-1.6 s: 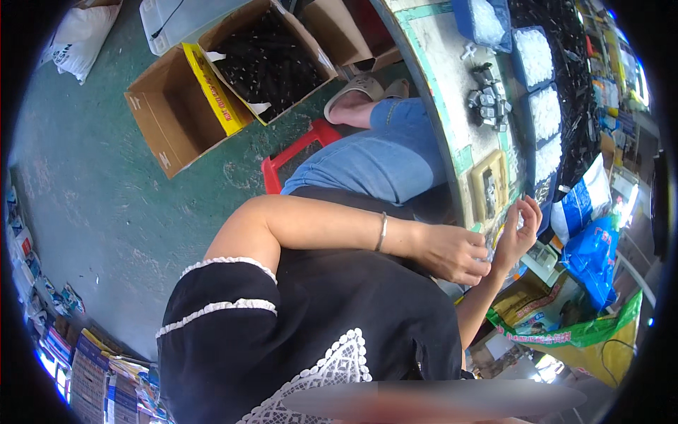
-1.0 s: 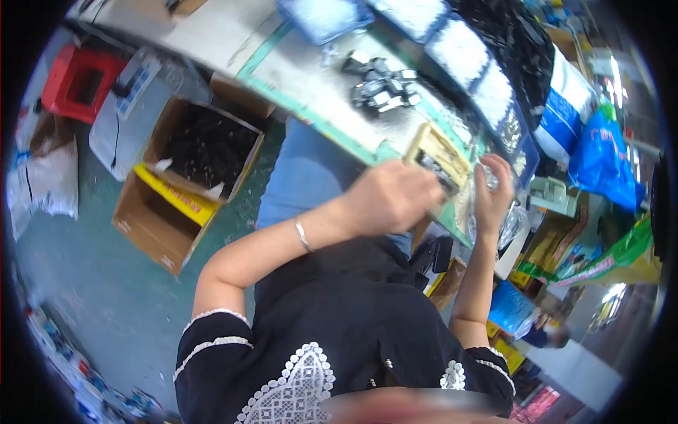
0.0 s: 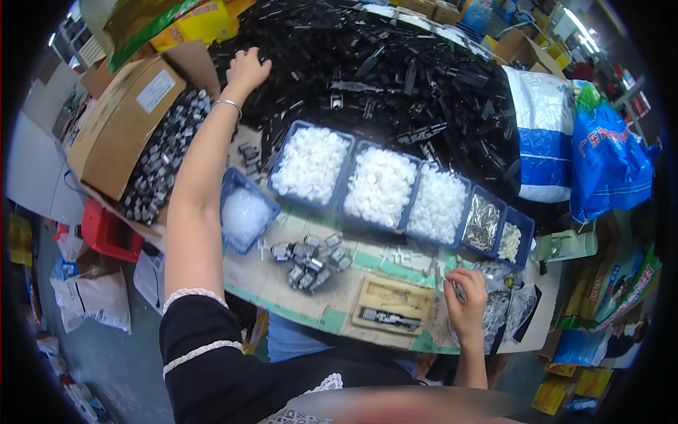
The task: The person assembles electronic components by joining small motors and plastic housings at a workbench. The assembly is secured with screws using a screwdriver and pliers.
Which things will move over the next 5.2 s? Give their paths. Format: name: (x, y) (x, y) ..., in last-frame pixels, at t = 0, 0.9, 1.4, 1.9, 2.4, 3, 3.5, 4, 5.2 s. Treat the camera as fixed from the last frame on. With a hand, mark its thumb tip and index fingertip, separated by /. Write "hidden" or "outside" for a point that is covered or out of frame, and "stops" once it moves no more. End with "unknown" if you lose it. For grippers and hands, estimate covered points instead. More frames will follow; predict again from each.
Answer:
small hammer with yellow tip: hidden hidden (505, 317) (505, 317) (505, 317) (505, 317) (505, 306) (506, 311) (442, 328)
black plastic housing cover: hidden hidden hidden (398, 262) (405, 285) (395, 323) (393, 315) (395, 314) (400, 314)
bunch of black plastic housings: hidden (262, 44) (374, 116) (326, 205) (322, 231) (319, 236) stops
black plastic housing cover: hidden hidden hidden hidden (326, 271) (317, 284) stops
left hand: (267, 62)/(255, 50) (271, 53)/(258, 51) (375, 168)/(382, 155) (322, 266)/(337, 259) (325, 291)/(325, 285) (369, 327)/(386, 318) (370, 322)/(383, 314) (380, 324)/(389, 313) (380, 321)/(390, 308)
right hand: (448, 284)/(450, 279) (435, 297)/(438, 292) (421, 250)/(438, 213) (416, 263)/(419, 260) (433, 290)/(430, 286) (411, 334)/(408, 314) (512, 282)/(521, 279) (497, 308)/(498, 298) (434, 327)/(436, 326)

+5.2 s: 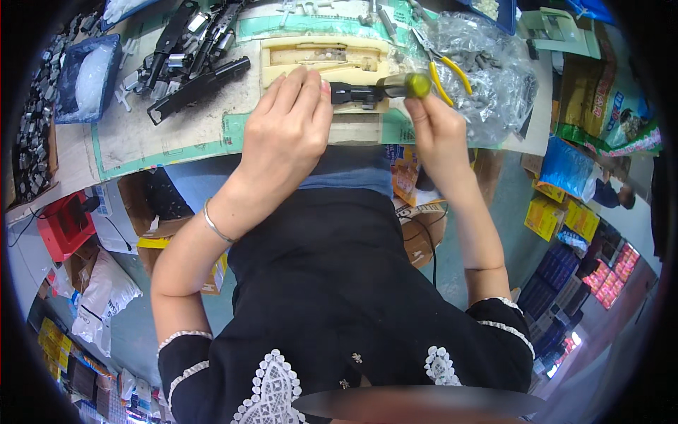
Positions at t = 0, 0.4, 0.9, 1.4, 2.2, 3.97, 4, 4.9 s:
small hammer with yellow tip: (422, 100) (358, 88) (348, 105) (469, 42) (511, 88) stops
yellow-handled pliers: (442, 66) (442, 66) (442, 66) (442, 66) (450, 54) (386, 125) (404, 99) (448, 73)
black housing with motor and gears: (345, 100) (345, 100) (345, 100) (345, 100) (288, 82) (235, 208) (219, 209) hidden
black plastic housing cover: (345, 93) (303, 90) (303, 90) (303, 90) (284, 86) (235, 206) (219, 207) hidden
black plastic housing cover: (199, 91) (199, 91) (199, 91) (199, 91) (199, 91) (199, 91) (199, 91) (207, 40)
left hand: (315, 108)/(323, 83) (324, 153)/(324, 140) (330, 155)/(334, 141) (315, 151)/(332, 133) (289, 60)/(310, 47) (253, 214)/(259, 197) (239, 218)/(245, 202) (185, 72)/(179, 64)
right hand: (406, 99)/(409, 100) (341, 94)/(343, 80) (315, 109)/(312, 91) (456, 37)/(459, 24) (446, 75)/(451, 89) (374, 147)/(395, 150) (387, 128)/(408, 136) outside

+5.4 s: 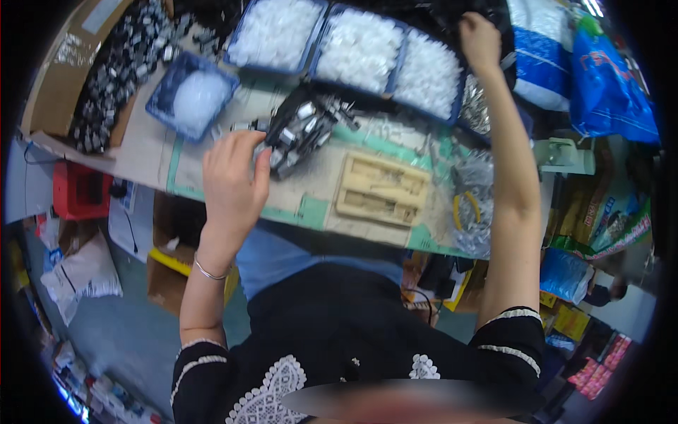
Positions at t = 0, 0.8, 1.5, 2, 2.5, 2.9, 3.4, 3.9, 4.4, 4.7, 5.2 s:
small silver motor: hidden (262, 151) (347, 197) (357, 199) stops
white plastic gear: hidden hidden hidden hidden hidden (422, 99) (399, 145) (394, 179) (372, 225) (363, 203) (364, 202)
thin metal pin: hidden hidden hidden hidden hidden hidden (427, 150) (400, 182) (375, 226) (364, 204) (366, 203)
left hand: (266, 157)/(263, 138) (283, 178)/(286, 155) (353, 200)/(347, 197) (352, 191)/(349, 191) (431, 109)/(432, 103) (432, 99)/(429, 98) (384, 138)/(393, 135) (373, 174)/(388, 173) (360, 239)/(372, 229) (347, 222)/(358, 208) (353, 222)/(362, 209)
right hand: (462, 19)/(463, 17) (394, 206)/(396, 204) (389, 208)/(392, 205) (396, 214)/(392, 207) (468, 103)/(473, 99) (467, 99)/(464, 97) (433, 154)/(443, 158) (399, 186)/(410, 196) (380, 234)/(385, 229) (376, 209)/(379, 207) (384, 200)/(395, 190)

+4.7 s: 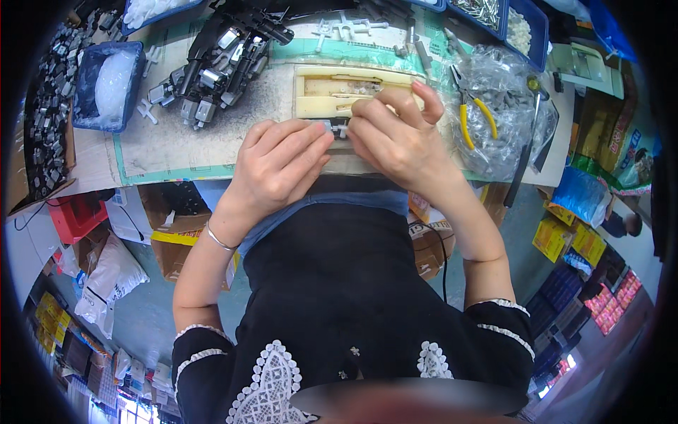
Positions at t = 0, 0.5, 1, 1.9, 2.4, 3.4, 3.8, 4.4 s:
white plastic gear: hidden hidden hidden outside (372, 27) (347, 131) stops
thin metal pin: hidden hidden hidden outside (381, 39) (351, 136) (350, 133) hidden
left hand: (321, 156)/(329, 137) (330, 155)/(336, 137) outside outside (348, 21)/(360, 26) (341, 165)/(335, 131) (352, 180)/(351, 147) (346, 147)/(332, 132)
right hand: (357, 132)/(359, 130) (364, 121)/(376, 106) outside outside (384, 52)/(413, 65) (370, 148)/(369, 140) (363, 147)/(365, 140) (477, 1)/outside

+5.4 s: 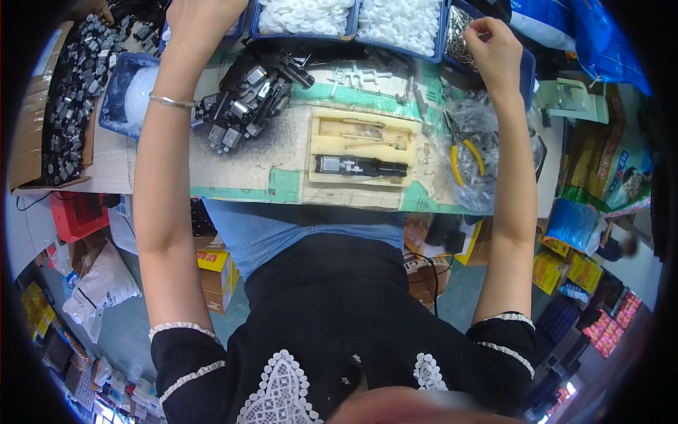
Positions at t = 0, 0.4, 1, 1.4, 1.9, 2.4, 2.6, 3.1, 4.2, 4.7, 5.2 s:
white plastic gear: hidden (320, 49) (365, 115) (361, 137) (374, 162) (363, 166) stops
thin metal pin: (466, 30) (403, 84) (373, 119) (371, 139) (376, 163) (364, 167) (365, 169) (359, 169) hidden hidden hidden
gray plastic sleeve: hidden hidden hidden hidden hidden hidden hidden hidden (436, 101) (405, 109) (403, 105)
left hand: outside (308, 50)/(307, 50) (354, 117)/(352, 118) (351, 148)/(338, 125) (338, 179)/(349, 158) (343, 188)/(349, 172) (342, 189)/(349, 174) (348, 198)/(361, 175) (183, 139)/(174, 128) (193, 165)/(190, 145) (126, 115)/(130, 101)
right hand: (469, 28)/(475, 27) (427, 85)/(437, 79) (382, 126)/(401, 130) (379, 145)/(393, 140) (383, 172)/(389, 168) (377, 176)/(378, 171) (384, 179)/(384, 174) (377, 179)/(368, 164) (437, 110)/(437, 93) (408, 129)/(408, 105) (399, 120)/(404, 93)

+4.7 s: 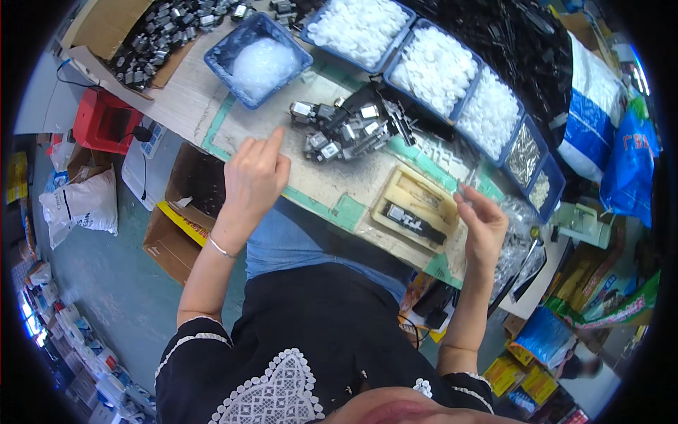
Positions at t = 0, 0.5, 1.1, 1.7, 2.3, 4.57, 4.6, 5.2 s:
black plastic housing cover: hidden hidden hidden hidden hidden (454, 229) (470, 230) (423, 231)
white cross-shaped plastic shaft: hidden hidden (305, 84) (415, 190) (425, 222) (427, 226) (427, 226) hidden
gray plastic sleeve: (461, 192) (464, 189) (469, 196) (431, 203) (435, 234) hidden hidden hidden
left hand: (271, 151)/(279, 132) (241, 68)/(253, 58) (290, 86)/(296, 76) (397, 184)/(403, 168) (394, 235)/(407, 222) (399, 238)/(402, 226) (402, 244)/(405, 229) (394, 236)/(412, 228)
right hand: (457, 208)/(464, 189) (456, 198)/(468, 180) (459, 208)/(473, 184) (422, 224)/(435, 200) (433, 254)/(444, 241) (437, 231)/(428, 215) (444, 233)/(436, 222) (524, 241)/(534, 235)

